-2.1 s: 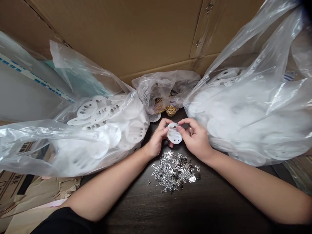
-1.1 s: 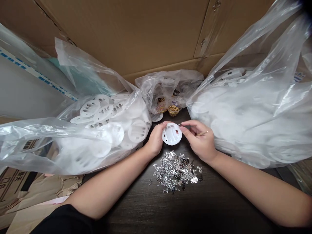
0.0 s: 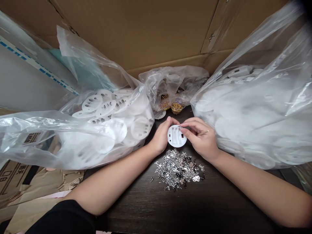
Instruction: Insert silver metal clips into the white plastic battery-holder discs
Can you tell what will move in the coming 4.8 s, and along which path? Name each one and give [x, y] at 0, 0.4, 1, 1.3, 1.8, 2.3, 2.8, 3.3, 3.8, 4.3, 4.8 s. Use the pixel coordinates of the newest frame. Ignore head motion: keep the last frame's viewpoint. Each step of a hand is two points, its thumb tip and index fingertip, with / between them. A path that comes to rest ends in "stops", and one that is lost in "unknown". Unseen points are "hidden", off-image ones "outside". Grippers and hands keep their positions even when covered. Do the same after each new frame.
white plastic battery-holder disc: [177, 136] [177, 136] [177, 135] [176, 135] [176, 134] [176, 134] [176, 134] [174, 130] stops
thin wooden stick: [203, 133] [202, 134] [201, 135] [201, 135] [199, 138] [202, 138] [194, 143] [187, 142] [191, 138] [191, 102] [187, 109]
small silver metal clip: [180, 128] [179, 128] [179, 127] [178, 127] [177, 126] [177, 126] [177, 127] [175, 124] stops
left hand: [171, 116]/[179, 128] [171, 116]/[179, 128] [170, 116]/[178, 128] [169, 115]/[178, 127] [166, 114]/[176, 128] [166, 114]/[176, 128] stops
right hand: [181, 129]/[180, 127] [181, 130]/[180, 127] [182, 130]/[179, 127] [182, 130]/[178, 127] [184, 131]/[178, 124] [190, 130]/[179, 124] [184, 133]/[177, 127] [178, 134]/[175, 124] [181, 129]/[177, 116] [213, 77]/[180, 93] [194, 86]/[187, 113]

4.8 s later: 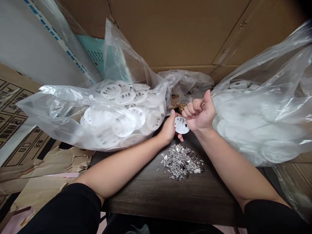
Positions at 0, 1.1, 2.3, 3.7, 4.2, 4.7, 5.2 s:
thin wooden stick: [200, 107] [198, 112] [196, 114] [196, 111] [198, 111] [200, 112] [197, 111]
right hand: [209, 87]/[198, 111] [199, 98]/[200, 116] [195, 99]/[198, 114] [193, 99]/[195, 116] [196, 99]/[198, 116] stops

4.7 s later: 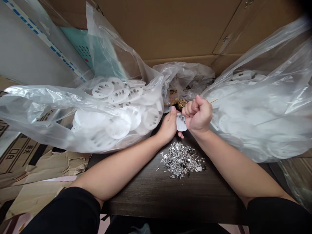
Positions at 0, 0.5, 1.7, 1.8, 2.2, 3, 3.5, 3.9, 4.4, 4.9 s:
thin wooden stick: [200, 108] [196, 107] [190, 112] [191, 112] [189, 118] [197, 111] [157, 183] [155, 182] [157, 185] [195, 124]
small silver metal clip: [157, 168] [157, 168] [157, 168] [157, 168] [157, 168] [157, 168] hidden hidden hidden [180, 117]
left hand: [176, 105]/[184, 120] [177, 106]/[184, 118] [174, 106]/[180, 113] [174, 106]/[181, 113] [176, 107]/[181, 114] [173, 106]/[182, 113] [177, 107]/[182, 115] [187, 114]/[185, 117] [189, 116]/[188, 114] [189, 120]/[188, 118]
right hand: [196, 95]/[199, 113] [194, 95]/[198, 112] [182, 112]/[180, 116] [181, 112]/[180, 117] [181, 114]/[184, 122] [185, 112]/[186, 114] [163, 172]/[163, 175] [164, 172]/[164, 177] [164, 173]/[166, 177] [188, 122]/[181, 119]

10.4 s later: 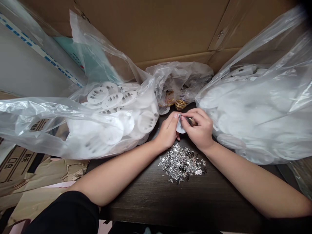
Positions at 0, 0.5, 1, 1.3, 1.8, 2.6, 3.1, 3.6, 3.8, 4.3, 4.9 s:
thin wooden stick: [193, 121] [191, 122] [185, 125] [189, 124] [206, 107] [199, 108] [194, 108] [197, 111] [194, 110] [201, 109] [197, 110]
left hand: [179, 113]/[185, 118] [179, 113]/[185, 118] [176, 112]/[183, 118] [176, 111]/[184, 118] [176, 112]/[184, 121] [176, 114]/[182, 121] [176, 115]/[180, 123] [177, 114]/[181, 123] [177, 115]/[180, 124] [175, 114]/[182, 119] [176, 114]/[180, 121]
right hand: [183, 117]/[182, 116] [182, 118]/[182, 117] [180, 121]/[179, 120] [182, 119]/[181, 123] [218, 84]/[207, 113] [199, 93]/[199, 112] [189, 95]/[193, 112] [193, 96]/[195, 114] [189, 97]/[193, 114] [204, 92]/[202, 111] [196, 96]/[197, 113]

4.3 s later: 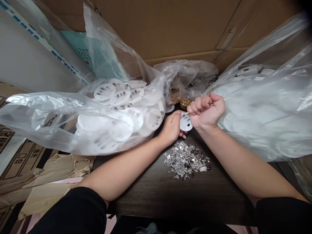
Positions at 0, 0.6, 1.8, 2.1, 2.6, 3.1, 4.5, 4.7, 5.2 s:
white plastic battery-holder disc: [186, 122] [186, 123] [185, 119] [187, 118] [189, 122] [188, 119] [194, 126] stops
thin wooden stick: [209, 107] [205, 107] [197, 117] [210, 118] [205, 126] [203, 125] [208, 140] [205, 138] [195, 122]
left hand: [181, 112]/[188, 117] [181, 112]/[186, 119] [178, 108]/[183, 112] [182, 109]/[184, 112] [186, 114]/[186, 118] [185, 110]/[183, 118] [185, 124]/[188, 125] [185, 122]/[187, 125] [188, 120]/[184, 125]
right hand: [213, 90]/[209, 108] [205, 93]/[203, 110] [197, 110]/[196, 116] [192, 114]/[195, 125] [194, 118]/[202, 128] [192, 119]/[197, 126] [190, 128]/[191, 121] [189, 127]/[191, 122] [192, 121]/[191, 120]

